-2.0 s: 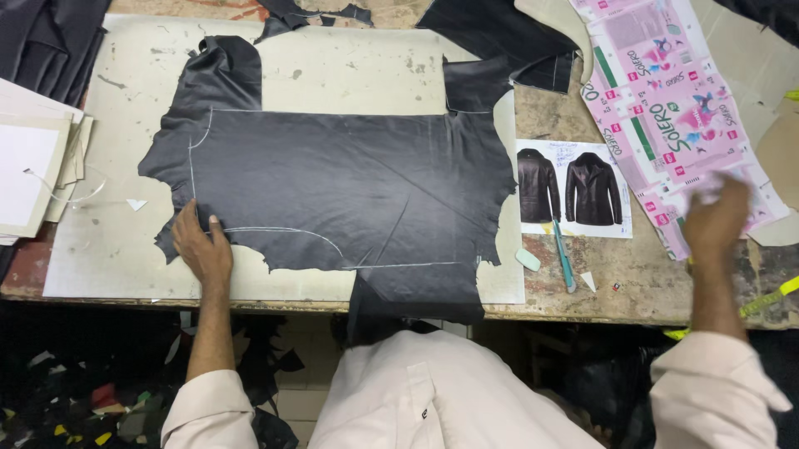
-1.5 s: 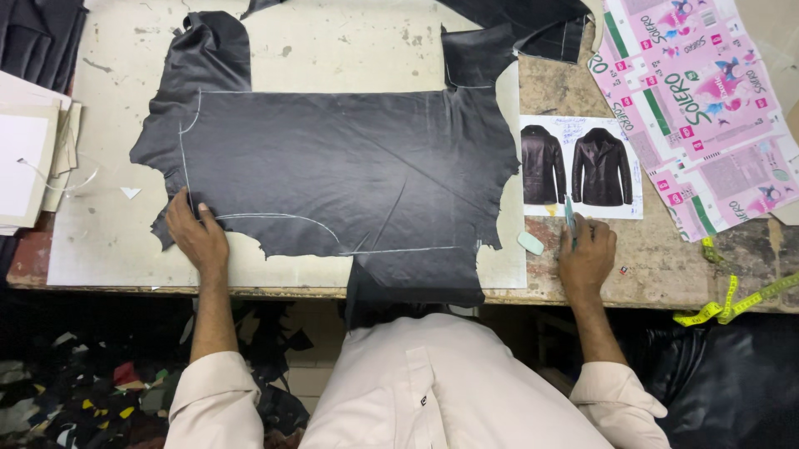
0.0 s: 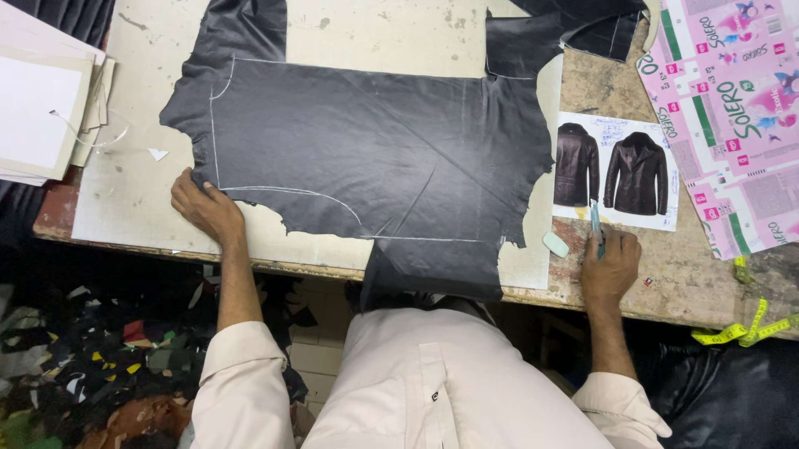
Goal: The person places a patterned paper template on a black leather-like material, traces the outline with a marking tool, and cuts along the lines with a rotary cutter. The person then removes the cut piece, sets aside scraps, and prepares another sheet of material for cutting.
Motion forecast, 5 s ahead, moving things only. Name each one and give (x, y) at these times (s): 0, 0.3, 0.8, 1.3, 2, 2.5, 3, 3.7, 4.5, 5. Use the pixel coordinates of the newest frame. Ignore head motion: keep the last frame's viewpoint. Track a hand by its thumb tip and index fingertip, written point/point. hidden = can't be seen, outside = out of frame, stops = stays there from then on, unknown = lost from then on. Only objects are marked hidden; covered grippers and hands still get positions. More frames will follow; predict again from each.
large black leather panel with traced outline: (360, 152) (360, 152) (360, 152) (360, 152) (360, 152) (360, 152) (360, 152) (360, 152) (356, 148) (341, 137)
teal cutter knife: (597, 229) (596, 226) (458, 225) (380, 226) (408, 226) (484, 232) (539, 246) (630, 261) (495, 217) (490, 126)
wide black leather offcut: hidden hidden hidden hidden hidden hidden (432, 263) (578, 242) (614, 235) (614, 235)
left hand: (205, 182)/(186, 167) (211, 173)/(188, 162) (391, 242)/(354, 197) (384, 245)/(333, 195) (372, 240)/(335, 191) (372, 242)/(338, 192) (383, 268)/(362, 242) (551, 218)/(570, 179) (464, 123)/(467, 81) (506, 92)/(508, 72)
right hand: (592, 235)/(607, 228) (592, 235)/(604, 230) (458, 238)/(442, 219) (396, 233)/(372, 224) (415, 236)/(392, 228) (491, 243)/(468, 232) (550, 253)/(527, 238) (591, 262)/(593, 273) (491, 218)/(501, 200) (486, 126)/(494, 107)

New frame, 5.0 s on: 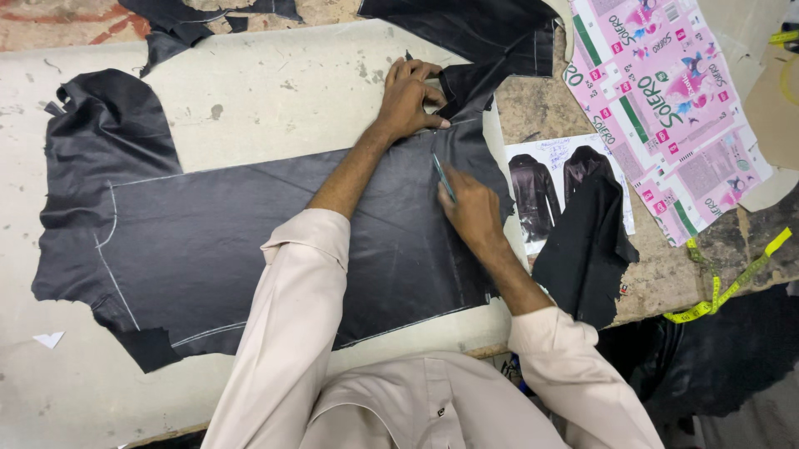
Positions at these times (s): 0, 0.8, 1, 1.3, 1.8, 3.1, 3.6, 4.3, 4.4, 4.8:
teal cutter knife: (443, 178) (439, 154) (443, 155) (443, 154) (443, 157) (494, 357) (603, 205) (271, 287) (226, 305) (179, 317)
left hand: (446, 132)/(442, 110) (452, 128)/(445, 110) (450, 129)/(442, 112) (450, 128)/(441, 111) (450, 127)/(441, 112) (452, 115)/(435, 106) (376, 233)/(373, 196) (128, 339)/(108, 351) stops
right hand: (441, 185)/(444, 163) (436, 168)/(437, 142) (438, 165)/(441, 140) (438, 166)/(442, 140) (442, 172)/(443, 145) (489, 366)/(489, 335) (590, 208)/(607, 190) (279, 294)/(251, 287) (236, 311)/(203, 308) (193, 320)/(159, 326)

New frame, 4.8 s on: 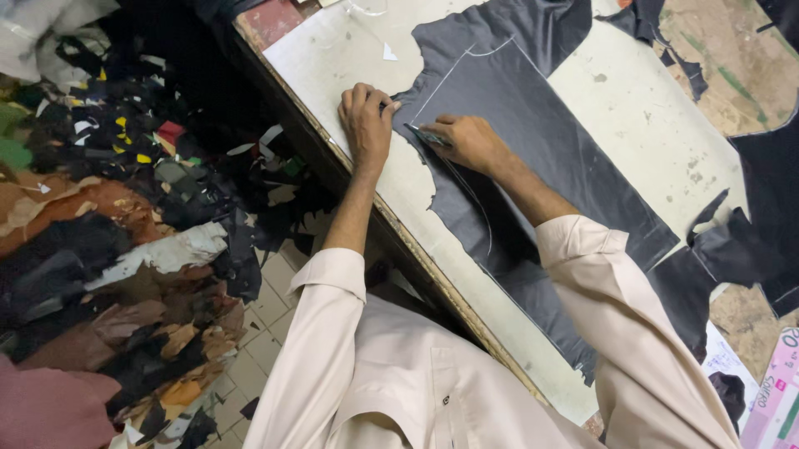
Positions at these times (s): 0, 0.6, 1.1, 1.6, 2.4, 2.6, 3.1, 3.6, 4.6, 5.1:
teal cutter knife: (433, 137) (443, 150) (490, 208) (506, 254) (467, 337) (479, 282) (478, 247) (455, 79) (395, 174) (518, 107)
left hand: (399, 105)/(388, 103) (397, 105)/(386, 101) (397, 107)/(386, 104) (396, 108)/(386, 107) (394, 108)/(384, 107) (394, 107)/(384, 102) (384, 107)/(380, 91) (473, 42)/outside (484, 39)/(476, 25) (483, 41)/(476, 30)
right hand: (434, 148)/(420, 127) (446, 162)/(433, 142) (489, 217)/(479, 196) (500, 265)/(497, 239) (460, 325)/(460, 312) (465, 286)/(469, 272) (471, 236)/(482, 218) (447, 79)/(467, 63) (385, 176)/(405, 158) (508, 110)/(518, 96)

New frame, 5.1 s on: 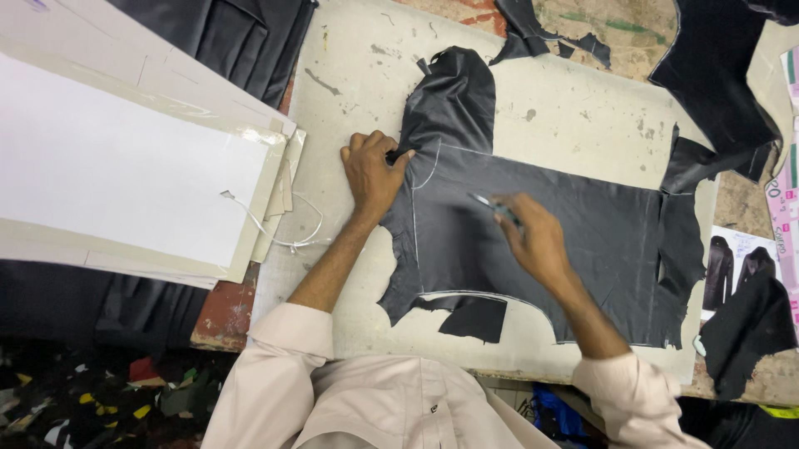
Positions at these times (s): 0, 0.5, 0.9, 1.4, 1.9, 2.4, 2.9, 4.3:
teal cutter knife: (502, 211) (468, 145) (468, 148) (561, 169) (447, 183) (441, 185) (406, 226) (547, 370)
long ragged black leather offcut: hidden hidden hidden hidden (445, 114) (452, 116) (448, 116) (401, 93)
left hand: (412, 155)/(399, 150) (429, 146)/(404, 131) (425, 135)/(406, 124) (425, 134)/(408, 125) (425, 136)/(409, 125) (424, 137)/(413, 128) (425, 137)/(411, 129) (387, 81)/(378, 84)
right hand: (496, 218)/(494, 199) (471, 151)/(460, 140) (480, 155)/(462, 147) (576, 184)/(551, 161) (440, 183)/(452, 164) (435, 188)/(446, 165) (402, 224)/(421, 209) (533, 370)/(536, 353)

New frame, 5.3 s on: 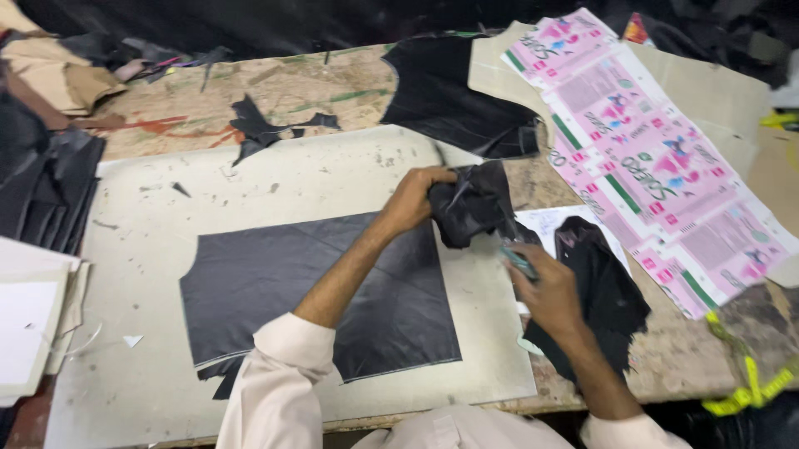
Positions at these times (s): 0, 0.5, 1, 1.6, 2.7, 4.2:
large black leather panel with traced outline: (318, 299) (318, 299) (318, 299) (318, 299) (326, 292) (487, 96)
teal cutter knife: (519, 262) (633, 294) (669, 252) (584, 257) (600, 268) (600, 268)
wide black leather offcut: (599, 299) (581, 326) (601, 307) (392, 137) (284, 103) (284, 103)
long ragged black leather offcut: (464, 210) (262, 129) (258, 118) (252, 104) stops
narrow black leather edge strip: (489, 190) (291, 113) (286, 101) (278, 79) hidden hidden
pale green tailor's chalk: (531, 347) (531, 347) (531, 347) (531, 347) hidden (570, 307)
left hand: (441, 196)/(455, 180) (274, 146)/(220, 124) unknown
right hand: (516, 271)/(522, 255) (619, 301)/(645, 287) (641, 252)/(643, 251) (558, 267)/(551, 256) (503, 336)/(499, 315) (562, 325)/(572, 306)

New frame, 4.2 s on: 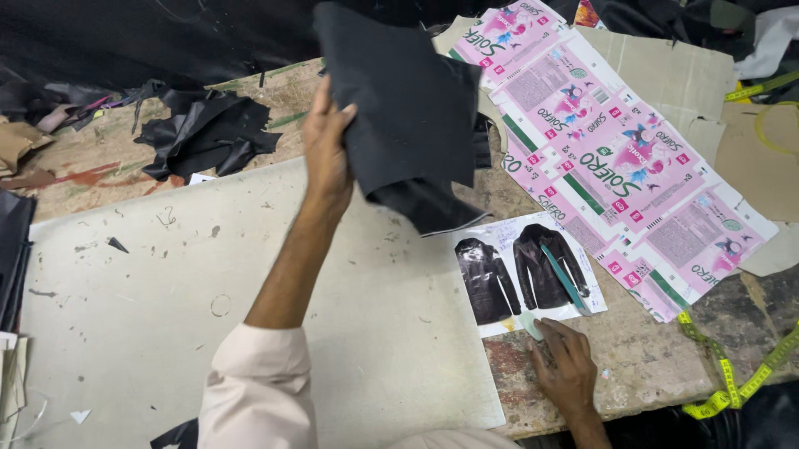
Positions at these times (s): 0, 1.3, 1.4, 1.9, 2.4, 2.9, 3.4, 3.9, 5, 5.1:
large black leather panel with traced outline: (406, 118) (213, 321) stops
black leather yoke panel: hidden (430, 318) (427, 323) outside (380, 424) outside (348, 396) stops
pale green tailor's chalk: (532, 326) (522, 340) stops
left hand: (350, 112)/(336, 70) (343, 358)/(342, 335) (328, 349)/(318, 327) outside outside/(394, 433) outside (241, 416)/(236, 419) (240, 417)/(240, 420) stops
right hand: (530, 341)/(537, 321) outside outside outside (440, 438)/(446, 417) outside/(404, 445) (316, 339)/(319, 320) (332, 357)/(331, 334) (334, 352)/(331, 339) (332, 353)/(330, 340)

